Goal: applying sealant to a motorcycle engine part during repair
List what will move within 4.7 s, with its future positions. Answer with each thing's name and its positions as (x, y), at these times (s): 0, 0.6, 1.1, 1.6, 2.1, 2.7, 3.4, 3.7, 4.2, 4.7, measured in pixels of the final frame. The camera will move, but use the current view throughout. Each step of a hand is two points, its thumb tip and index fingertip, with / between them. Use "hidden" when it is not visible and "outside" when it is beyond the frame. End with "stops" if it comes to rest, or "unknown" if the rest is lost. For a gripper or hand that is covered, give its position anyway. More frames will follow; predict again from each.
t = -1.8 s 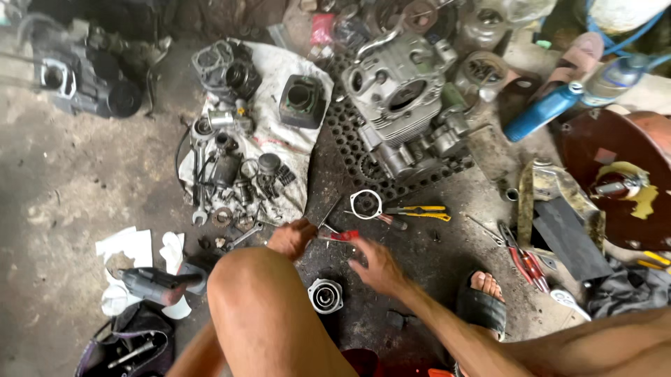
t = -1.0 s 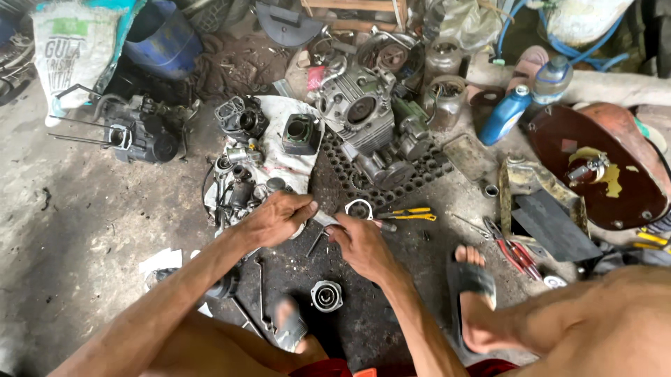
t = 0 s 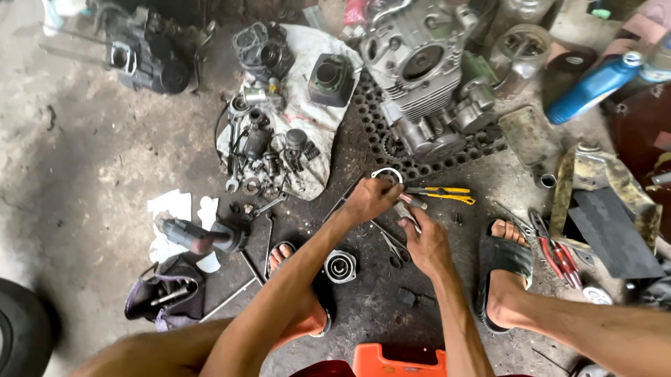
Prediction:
red and white sealant tube: (405, 214) (400, 227) (402, 199) (396, 199) (395, 197) (391, 198) (393, 201) (408, 201) (405, 194) (397, 198)
left hand: (399, 191)/(388, 204) (333, 200)/(333, 194) (398, 208)/(401, 205) (395, 209)/(395, 207) (401, 206)/(399, 213) (392, 208)/(396, 209) (394, 212)/(393, 216) (390, 207)/(396, 210) (384, 206)/(387, 185) (388, 206)/(389, 199)
right hand: (403, 223)/(403, 215) (398, 230)/(406, 215) (399, 204)/(408, 196) (392, 209)/(404, 186) (398, 206)/(412, 179) (397, 210)/(409, 181) (399, 213)/(410, 183) (420, 204)/(436, 175) (405, 212)/(427, 183) (395, 212)/(408, 184)

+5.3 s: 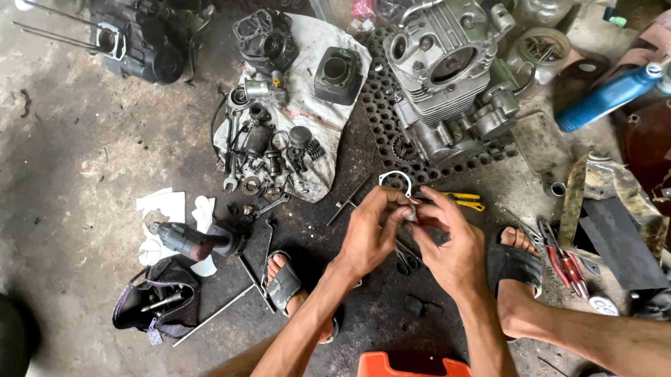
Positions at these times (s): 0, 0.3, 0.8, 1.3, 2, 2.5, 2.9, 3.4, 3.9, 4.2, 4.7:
red and white sealant tube: (410, 213) (404, 214) (402, 217) (410, 214) (407, 206) (411, 217) (384, 191) (381, 194) (362, 224) (338, 220) (367, 197)
black-handled scissors: (405, 259) (405, 259) (405, 259) (405, 259) (405, 259) (405, 259) (405, 259) (400, 255) (383, 240) (410, 232) (423, 203)
left hand: (406, 206)/(405, 204) (399, 214)/(401, 213) (362, 206)/(373, 201) (413, 231)/(411, 203) (410, 221)/(412, 215) (415, 230)/(408, 231) (389, 204)/(382, 216) (385, 205)/(371, 214) (360, 225)/(367, 210) (363, 230)/(357, 231) (390, 215)/(371, 216)
right hand: (412, 224)/(425, 186) (406, 226)/(414, 185) (402, 229)/(419, 194) (411, 230)/(432, 193) (420, 229)/(431, 196) (422, 224)/(424, 205) (412, 248)/(419, 240) (399, 268)/(409, 262) (392, 250)/(399, 235) (411, 248)/(405, 229) (401, 211)/(392, 199)

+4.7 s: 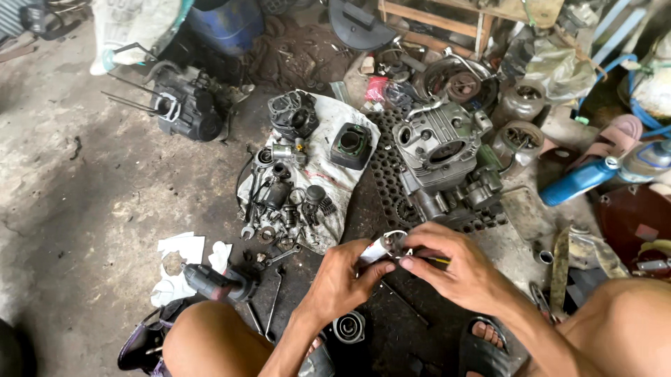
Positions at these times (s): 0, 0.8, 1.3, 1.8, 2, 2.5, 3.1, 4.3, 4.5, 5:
red and white sealant tube: (375, 250) (367, 269) (370, 272) (378, 277) (377, 276) (375, 272) (374, 277) (377, 292) (378, 294) (385, 292)
black-handled scissors: (419, 257) (429, 267) (434, 272) (434, 281) (430, 288) (425, 298) (413, 305) (430, 292) stops
left hand: (393, 266)/(378, 266) (374, 274)/(372, 252) (384, 281)/(378, 254) (389, 286)/(377, 263) (389, 285)/(381, 261) (390, 286)/(384, 258) (371, 269)/(382, 263) (399, 303)/(387, 283) (398, 302)/(383, 287) (392, 299)/(393, 285)
right hand: (403, 263)/(396, 253) (417, 278)/(415, 274) (414, 283)/(411, 277) (413, 289)/(410, 283) (416, 292)/(411, 288) (413, 289)/(412, 303) (400, 295)/(402, 309) (416, 295)/(415, 291) stops

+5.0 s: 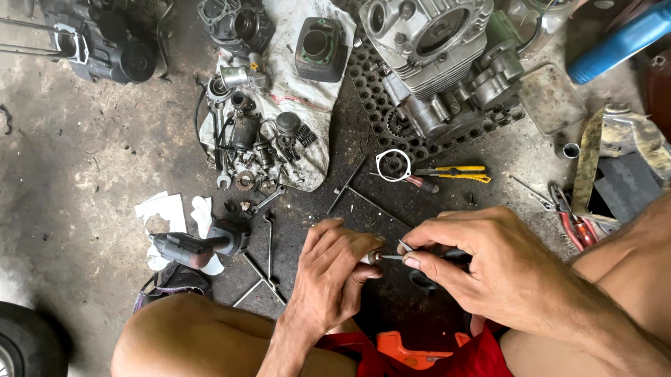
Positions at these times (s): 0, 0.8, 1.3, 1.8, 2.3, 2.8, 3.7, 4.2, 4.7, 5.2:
red and white sealant tube: (368, 258) (361, 253) (355, 257) (350, 263) (330, 269) (344, 280) (351, 281) (356, 283) (366, 293) (356, 294)
black-handled scissors: (425, 266) (421, 262) (407, 247) (436, 242) (408, 259) (415, 263) (422, 278) (422, 283) (416, 301) (415, 300)
left hand: (376, 267)/(378, 245) (380, 264)/(377, 240) (375, 266)/(373, 233) (365, 277)/(370, 254) (369, 261)/(363, 257) (375, 266)/(364, 237) (380, 273)/(370, 235) (373, 271)/(377, 236) (377, 273)/(392, 248) (383, 295)/(386, 256)
right hand: (407, 258)/(405, 253) (405, 256)/(399, 250) (412, 265)/(393, 251) (426, 234)/(413, 231) (405, 261)/(392, 259) (392, 272)/(383, 259) (392, 282)/(384, 274) (390, 285)/(380, 281) (399, 291)/(397, 292) (401, 294)/(399, 294)

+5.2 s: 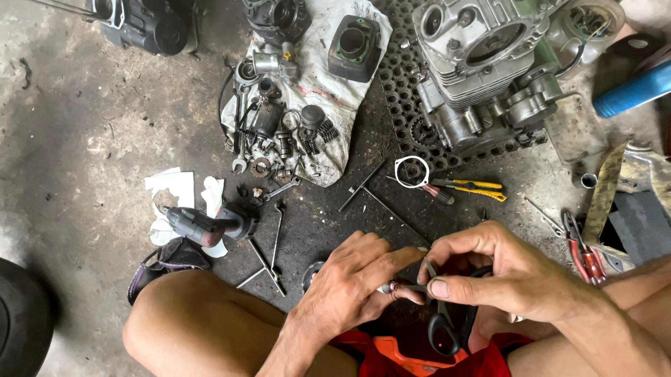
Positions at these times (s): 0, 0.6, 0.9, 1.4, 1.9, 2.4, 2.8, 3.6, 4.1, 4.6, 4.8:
red and white sealant tube: (385, 287) (384, 285) (385, 285) (382, 272) (390, 270) (390, 268) (395, 266) (384, 259) (382, 253) (372, 269) (350, 255)
black-handled scissors: (442, 301) (438, 296) (437, 295) (443, 284) (449, 281) (448, 278) (450, 276) (462, 266) (459, 256) (460, 270) (475, 256)
left hand: (413, 291)/(419, 253) (411, 291)/(418, 248) (411, 289)/(415, 245) (416, 290)/(388, 259) (415, 285)/(402, 260) (408, 281)/(408, 247) (409, 276)/(405, 253) (407, 272)/(401, 239) (395, 266)/(395, 228) (402, 264)/(404, 254) (383, 250)/(378, 251)
right hand: (430, 293)/(425, 293) (427, 289)/(423, 291) (427, 290)/(424, 292) (427, 279)/(424, 285) (433, 276)/(427, 276) (433, 272)/(427, 271) (436, 271)/(428, 267) (431, 268)/(424, 263) (437, 251)/(425, 247) (430, 267)/(418, 262) (448, 258)/(436, 253)

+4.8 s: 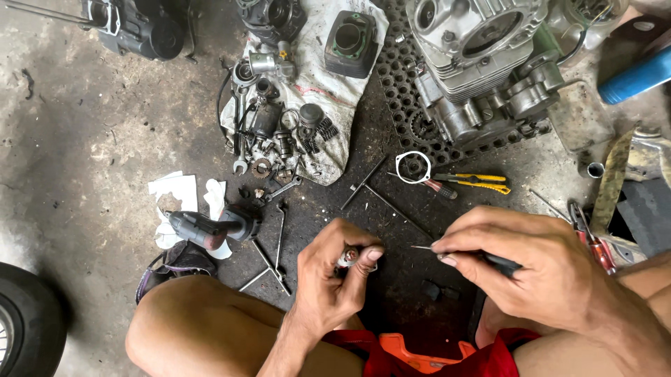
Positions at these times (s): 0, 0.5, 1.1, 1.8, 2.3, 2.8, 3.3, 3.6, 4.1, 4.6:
red and white sealant tube: (347, 258) (368, 277) (352, 259) (352, 261) (355, 259) (355, 262) (369, 265) (377, 268) (376, 268) (374, 281)
black-handled scissors: (474, 256) (434, 285) (438, 257) (437, 245) (431, 260) (427, 254) (453, 247) (438, 276) (436, 278) (432, 285)
left hand: (380, 251)/(376, 252) (395, 263)/(396, 246) (386, 248)/(389, 223) (387, 250)/(393, 223) (386, 251)/(396, 228) (389, 254)/(396, 235) (393, 252)/(391, 226) (395, 256)/(399, 229) (390, 257)/(397, 229) (393, 280)/(410, 239)
right hand: (446, 258)/(434, 253) (414, 287)/(411, 276) (405, 279)/(407, 236) (409, 260)/(418, 220) (404, 271)/(404, 236) (408, 270)/(407, 230) (431, 258)/(424, 243) (418, 281)/(413, 278) (411, 276)/(408, 283) (417, 287)/(395, 271)

